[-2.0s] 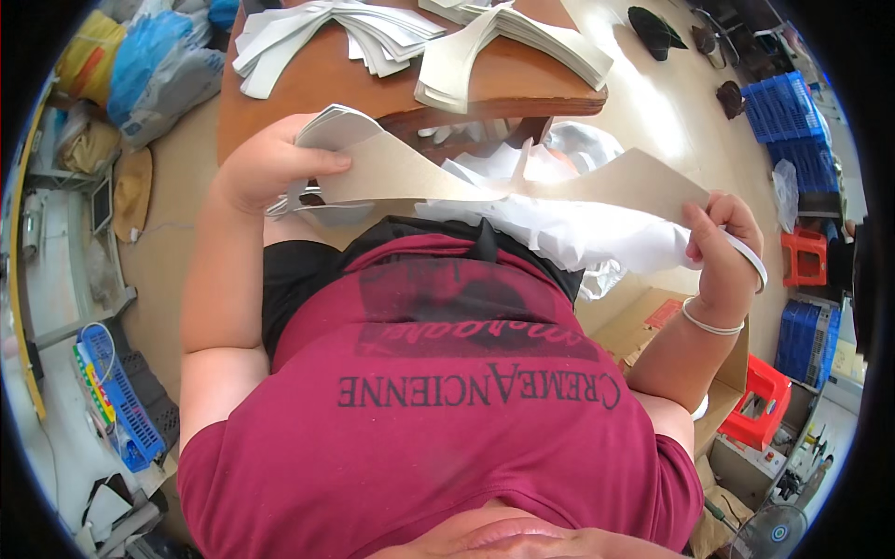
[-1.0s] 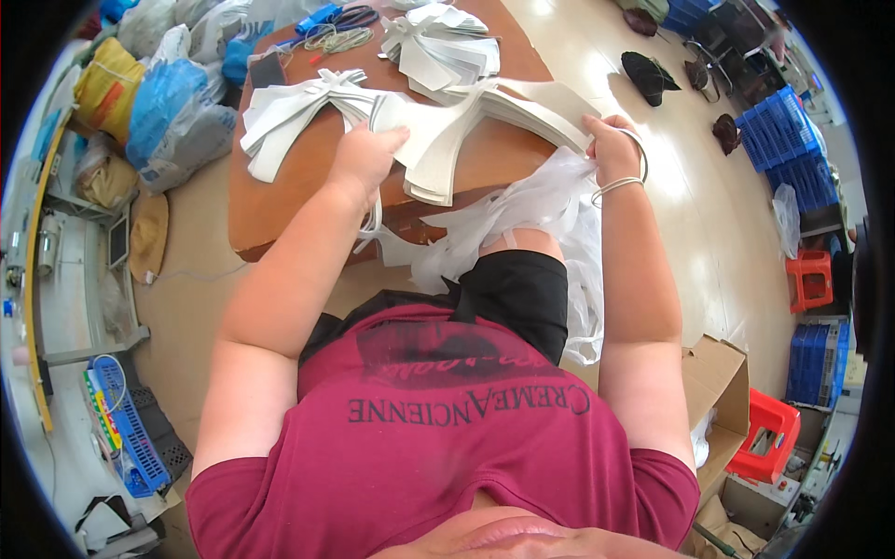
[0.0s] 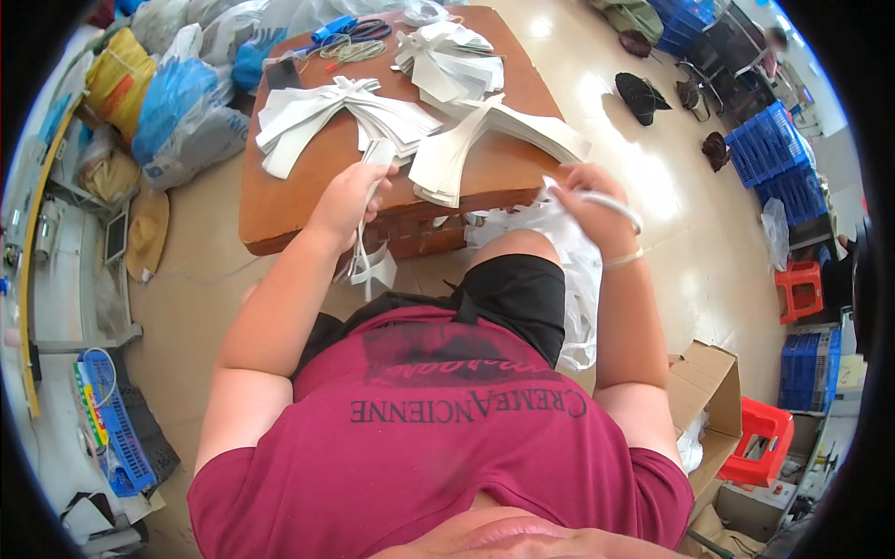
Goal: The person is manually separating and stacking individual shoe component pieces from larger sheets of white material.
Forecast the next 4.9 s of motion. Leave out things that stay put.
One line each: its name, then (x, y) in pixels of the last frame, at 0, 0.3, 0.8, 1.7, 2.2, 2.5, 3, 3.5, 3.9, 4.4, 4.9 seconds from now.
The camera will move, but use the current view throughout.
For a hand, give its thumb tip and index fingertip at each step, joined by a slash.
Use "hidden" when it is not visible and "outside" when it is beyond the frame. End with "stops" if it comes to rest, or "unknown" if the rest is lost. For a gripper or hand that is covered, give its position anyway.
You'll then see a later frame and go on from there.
bunch of backed white shoe pieces: (366, 210) (396, 232) (394, 290) (400, 289) (393, 271) (397, 283) (392, 257) (387, 256) (390, 260) (380, 246) (174, 262)
bundle of white backing film: (552, 224) (442, 272) (418, 319) (420, 317) (417, 321) (418, 321) (414, 316) (413, 312) (414, 318) (415, 304) (499, 265)
left hand: (382, 173)/(393, 173) (401, 235)/(413, 218) (415, 298)/(422, 275) (415, 289)/(422, 279) (409, 277)/(420, 261) (414, 292)/(428, 271) (410, 264)/(424, 250) (405, 252)/(420, 242) (405, 258)/(422, 246) (388, 233)/(404, 226) (101, 251)/(108, 239)
right hand: (557, 190)/(564, 186) (467, 314)/(448, 320) (447, 290)/(429, 285) (452, 292)/(439, 283) (442, 280)/(428, 269) (452, 282)/(439, 278) (440, 274)/(423, 266) (437, 275)/(420, 259) (440, 280)/(419, 264) (439, 302)/(431, 297) (637, 269)/(635, 274)

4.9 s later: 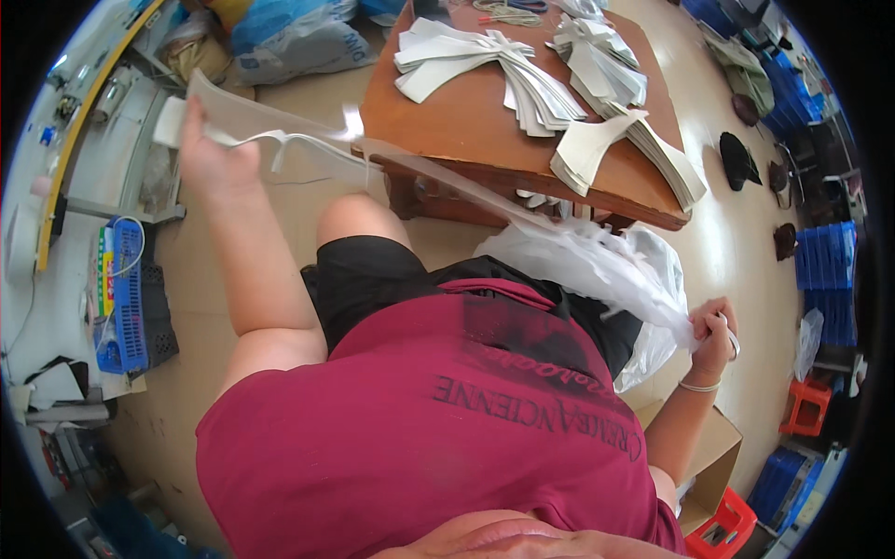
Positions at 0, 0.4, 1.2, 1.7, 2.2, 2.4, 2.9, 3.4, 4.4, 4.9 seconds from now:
cream Y-shaped shoe piece: (343, 137) (336, 230) (621, 245) (638, 289) (642, 302) (637, 271) (636, 165) (645, 114) (637, 121) (642, 127)
bunch of backed white shoe pieces: (273, 140) (174, 113) (456, 191) (548, 234) (547, 230) (524, 204) (481, 146) (542, 134) (533, 141) (553, 217)
bundle of white backing film: (594, 266) (617, 262) (631, 305) (634, 334) (642, 338) (638, 309) (625, 272) (636, 231) (643, 240) (567, 277)
left hand: (190, 101)/(203, 91) (187, 103)/(205, 117) (492, 195)/(490, 188) (558, 256)/(557, 255) (553, 260)/(554, 251) (535, 230)/(542, 222) (511, 126)/(522, 115) (571, 119)/(582, 109) (560, 134)/(560, 118) (564, 221)/(572, 227)
right hand: (711, 316)/(708, 321) (728, 316)/(723, 326) (738, 320)/(741, 350) (747, 361)/(745, 380) (757, 369)/(754, 389) (750, 323)/(751, 356) (731, 240)/(733, 251) (705, 172)/(708, 186) (699, 185)/(701, 199) (578, 275)/(570, 273)

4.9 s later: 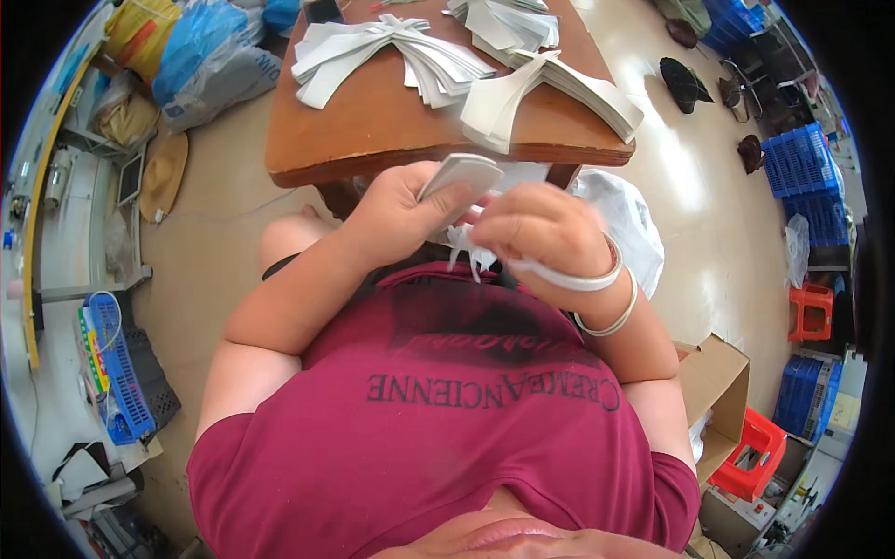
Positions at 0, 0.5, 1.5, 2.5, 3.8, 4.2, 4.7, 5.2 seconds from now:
cream Y-shaped shoe piece: hidden hidden hidden hidden (339, 171) (156, 177) (466, 250) (543, 212)
bunch of backed white shoe pieces: (459, 189) (459, 222) (451, 235) (446, 208) (326, 191) (99, 222) (432, 183) (390, 185)
bundle of white backing film: (482, 249) (477, 267) (474, 256) (472, 252) (516, 247) (569, 219) (511, 271) (573, 259)
left hand: (469, 190)/(484, 193) (466, 221)/(486, 209) (461, 232)/(476, 216) (463, 210)/(475, 205) (198, 121)/(210, 109) (55, 245)/(62, 213) (458, 231)/(459, 195) (421, 174)/(430, 171)
right hand: (496, 243)/(482, 245) (492, 226)/(488, 220) (501, 228)/(491, 212) (494, 228)/(483, 207) (612, 284)/(619, 282) (695, 245)/(693, 257) (504, 274)/(568, 266) (674, 227)/(700, 258)

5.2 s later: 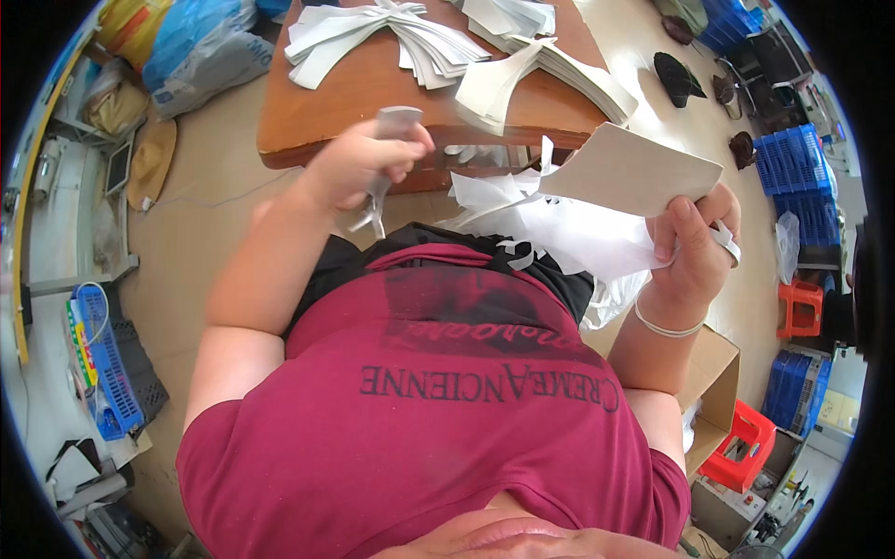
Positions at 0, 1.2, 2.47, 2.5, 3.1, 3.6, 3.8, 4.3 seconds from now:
cream Y-shaped shoe piece: (545, 186) (559, 148) (538, 45) stops
bunch of backed white shoe pieces: (386, 161) (368, 112) (412, 100) (412, 100) (448, 135) (411, 139) (410, 130) (404, 121)
bundle of white backing film: (573, 235) (579, 213) (563, 170) (566, 168) (465, 183) (411, 200) (409, 190) (400, 184)
left hand: (418, 150)/(427, 148) (407, 118)/(405, 108) (449, 93)/(437, 89) (444, 94)/(433, 91) (438, 129)/(462, 121) (396, 142)/(415, 120) (398, 134)/(414, 112) (395, 126)/(407, 106)
right hand: (674, 204)/(698, 237) (678, 193)/(694, 217) (610, 125)/(619, 135) (602, 135)/(611, 143) (457, 230)/(467, 219) (409, 160)/(416, 160) (411, 154)/(412, 150) (403, 140)/(405, 137)

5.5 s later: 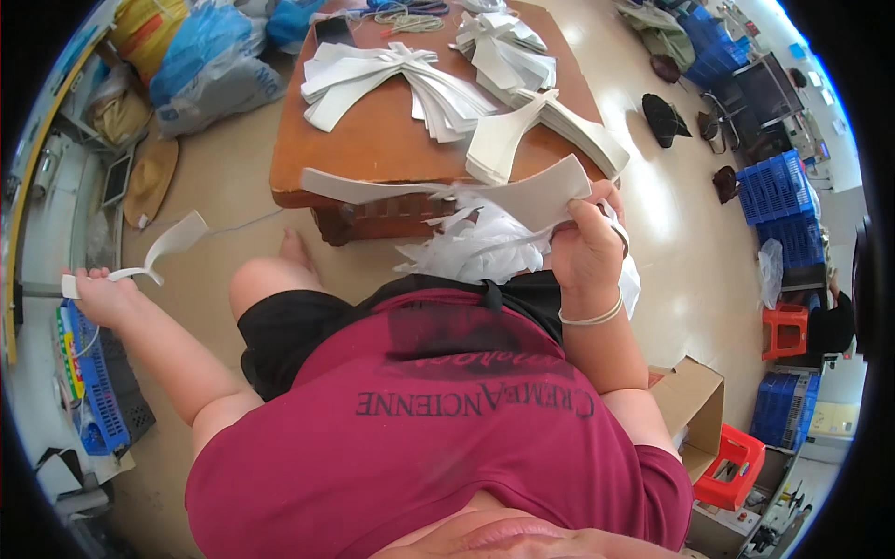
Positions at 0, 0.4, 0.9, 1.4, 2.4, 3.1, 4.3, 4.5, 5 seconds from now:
cream Y-shaped shoe piece: (461, 191) (485, 239) (463, 252) (468, 237) (464, 201) (455, 212) (443, 253) (436, 261) (443, 285)
bunch of backed white shoe pieces: (147, 266) (371, 216) (425, 226) (336, 196) (384, 220) (397, 236) (404, 256) (401, 264) (420, 294)
bundle of white backing film: (482, 249) (469, 277) (493, 289) (475, 270) (457, 274) (420, 265) (459, 285) (462, 286) (474, 284)
left hand: (82, 269)/(72, 265) (413, 227)/(409, 211) (459, 258)/(454, 232) (365, 179)/(365, 169) (324, 107)/(350, 87) (331, 110)/(367, 104) (450, 253)/(454, 237) (448, 262)/(459, 243) (447, 269)/(466, 252)
right hand: (576, 201)/(591, 206) (514, 243)/(532, 240) (488, 251)/(512, 251) (516, 234)/(542, 243) (433, 257)/(463, 254) (420, 237)/(427, 232) (482, 260)/(473, 250) (483, 267)/(473, 251) (484, 261)/(480, 245)

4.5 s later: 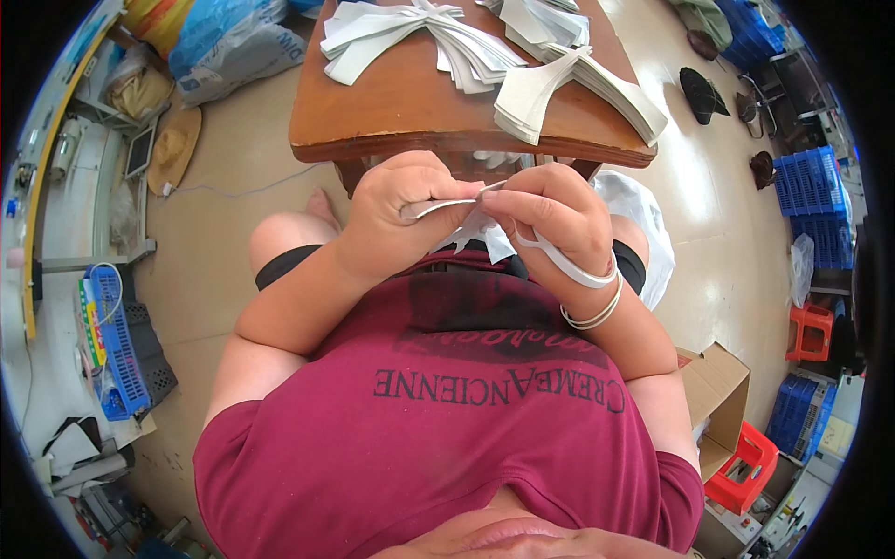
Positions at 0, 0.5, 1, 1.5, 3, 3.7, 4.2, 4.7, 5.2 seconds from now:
cream Y-shaped shoe piece: (454, 210) (462, 237) (458, 236) (460, 232) (409, 181) (203, 157) (486, 122) (654, 169) (569, 91)
bunch of backed white shoe pieces: (417, 212) (437, 246) (434, 246) (429, 235) (348, 162) (162, 172) (371, 177) (558, 244) (499, 188)
bundle of white backing film: (482, 238) (497, 237) (493, 231) (484, 207) (477, 241) (602, 211) (553, 233) (453, 208) (528, 224)
left hand: (469, 212)/(481, 191) (468, 221)/(489, 201) (467, 218)/(486, 201) (475, 221)/(487, 203) (332, 76)/(341, 78) (93, 122)/(103, 109) outside outside outside
right hand: (507, 218)/(494, 198) (509, 213)/(503, 193) (519, 195)/(557, 145) (504, 236)/(498, 222) (541, 278)/(545, 286) (718, 263)/(714, 263) (572, 207)/(565, 217) (498, 225)/(502, 216) (589, 188)/(562, 167)

